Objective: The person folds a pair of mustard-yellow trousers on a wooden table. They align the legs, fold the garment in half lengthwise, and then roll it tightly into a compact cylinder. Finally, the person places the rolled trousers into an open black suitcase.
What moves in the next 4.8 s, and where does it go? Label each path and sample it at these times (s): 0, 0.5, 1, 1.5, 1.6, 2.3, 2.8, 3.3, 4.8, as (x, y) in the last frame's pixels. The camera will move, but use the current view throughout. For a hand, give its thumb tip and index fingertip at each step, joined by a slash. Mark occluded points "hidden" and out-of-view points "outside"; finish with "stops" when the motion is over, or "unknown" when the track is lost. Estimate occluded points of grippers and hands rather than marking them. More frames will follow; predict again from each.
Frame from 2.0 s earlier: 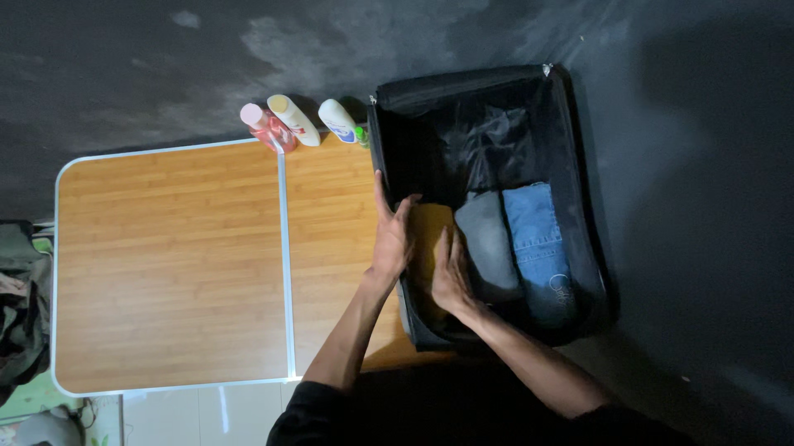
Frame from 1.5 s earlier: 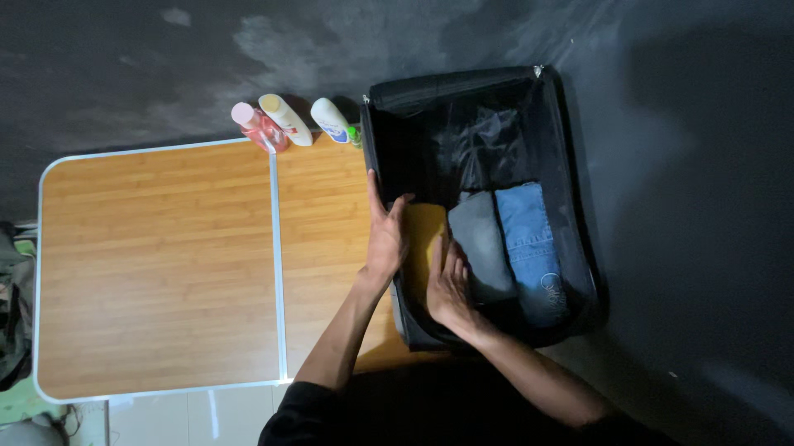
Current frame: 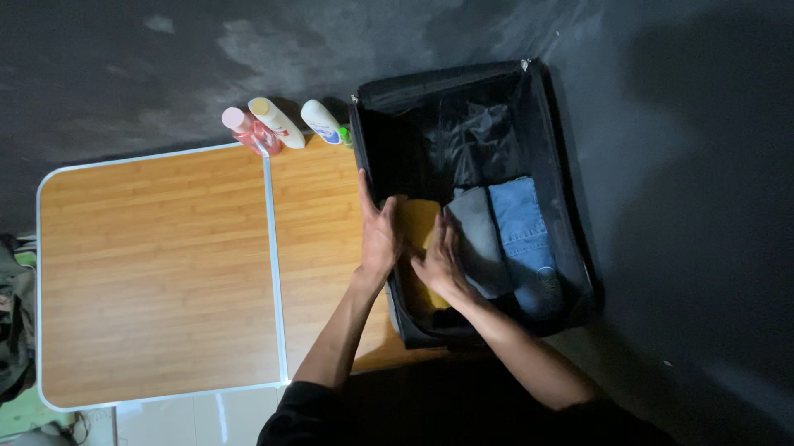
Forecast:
left hand: (392, 216)/(400, 192) (392, 229)/(404, 198) (397, 219)/(403, 197) (396, 223)/(405, 200) (394, 224)/(403, 199) (398, 224)/(407, 200) (394, 229)/(405, 203) stops
right hand: (415, 259)/(443, 214) (416, 257)/(438, 219) (431, 267)/(441, 234) (430, 287)/(445, 241) (432, 285)/(445, 243) (416, 241)/(424, 208) (411, 250)/(427, 208) (424, 249)/(435, 214) (427, 283)/(446, 245)

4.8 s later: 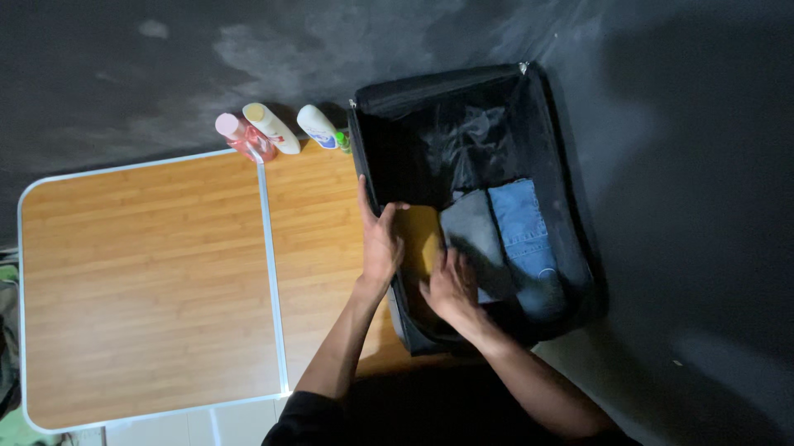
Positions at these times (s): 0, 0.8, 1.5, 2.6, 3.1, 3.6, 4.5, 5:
left hand: (392, 233)/(405, 206) (387, 230)/(401, 206) (395, 230)/(404, 207) (388, 231)/(404, 205) (413, 230)/(420, 207) (438, 247)/(447, 215) (396, 228)/(385, 203) (322, 268)/(315, 246)
right hand: (423, 286)/(441, 249) (420, 249)/(434, 219) (412, 239)/(406, 206) (431, 301)/(444, 267) (434, 312)/(440, 282) (449, 229)/(481, 200) (397, 257)/(403, 232) (351, 283)/(347, 273)

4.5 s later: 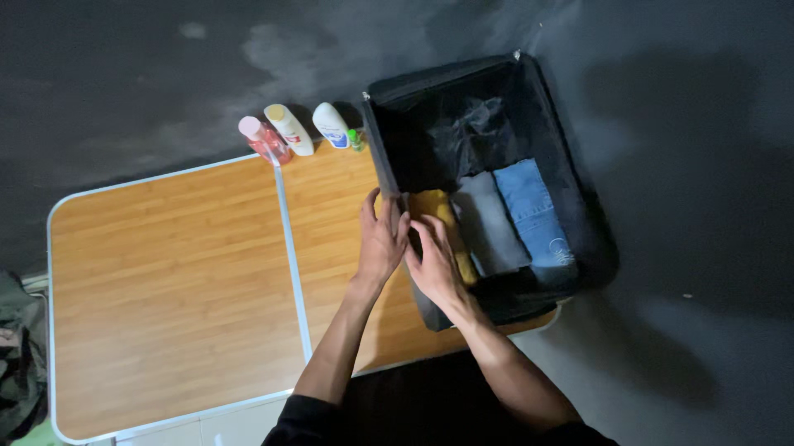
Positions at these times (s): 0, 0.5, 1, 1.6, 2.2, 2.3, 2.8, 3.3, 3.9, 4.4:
left hand: (406, 216)/(396, 192) (335, 259)/(329, 238) (329, 272)/(325, 252) (446, 245)/(453, 237) (437, 241)/(436, 239) (436, 240)/(435, 238) (440, 241)/(441, 231) (439, 240)/(442, 230) (441, 245)/(445, 237) (439, 244)/(443, 238)
right hand: (408, 243)/(413, 219) (366, 269)/(361, 259) (357, 279)/(356, 266) (481, 275)/(483, 270) (468, 278)/(467, 274) (469, 278)/(468, 277) (476, 280)/(476, 281) (468, 270)/(466, 260) (478, 275)/(477, 276) (472, 276)/(471, 277)

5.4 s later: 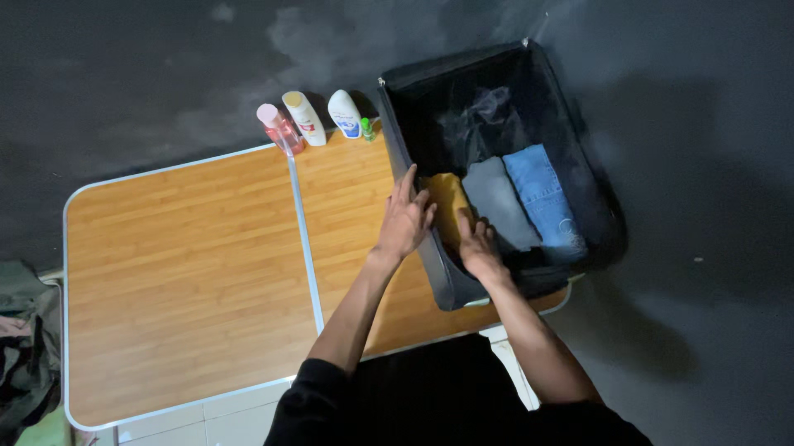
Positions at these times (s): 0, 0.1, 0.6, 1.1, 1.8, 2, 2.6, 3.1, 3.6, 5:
rolled mustard-yellow trousers: (452, 213) (451, 213) (454, 230) (454, 230) (454, 230) hidden hidden hidden hidden hidden
left hand: (432, 210)/(428, 191) (431, 211)/(427, 191) (385, 230)/(387, 226) (310, 266)/(313, 259) (264, 303)/(242, 278) (245, 319)/(215, 293) (163, 359)/(157, 362) (132, 374)/(126, 373) (102, 395)/(88, 393) (87, 384)/(92, 378)
right hand: (468, 243)/(464, 210) (467, 242)/(469, 210) (416, 211)/(420, 194) (356, 251)/(360, 225) (312, 278)/(314, 248) (281, 291)/(281, 256) (204, 315)/(204, 286) (185, 326)/(178, 299) (153, 341)/(144, 316) (140, 316)/(138, 302)

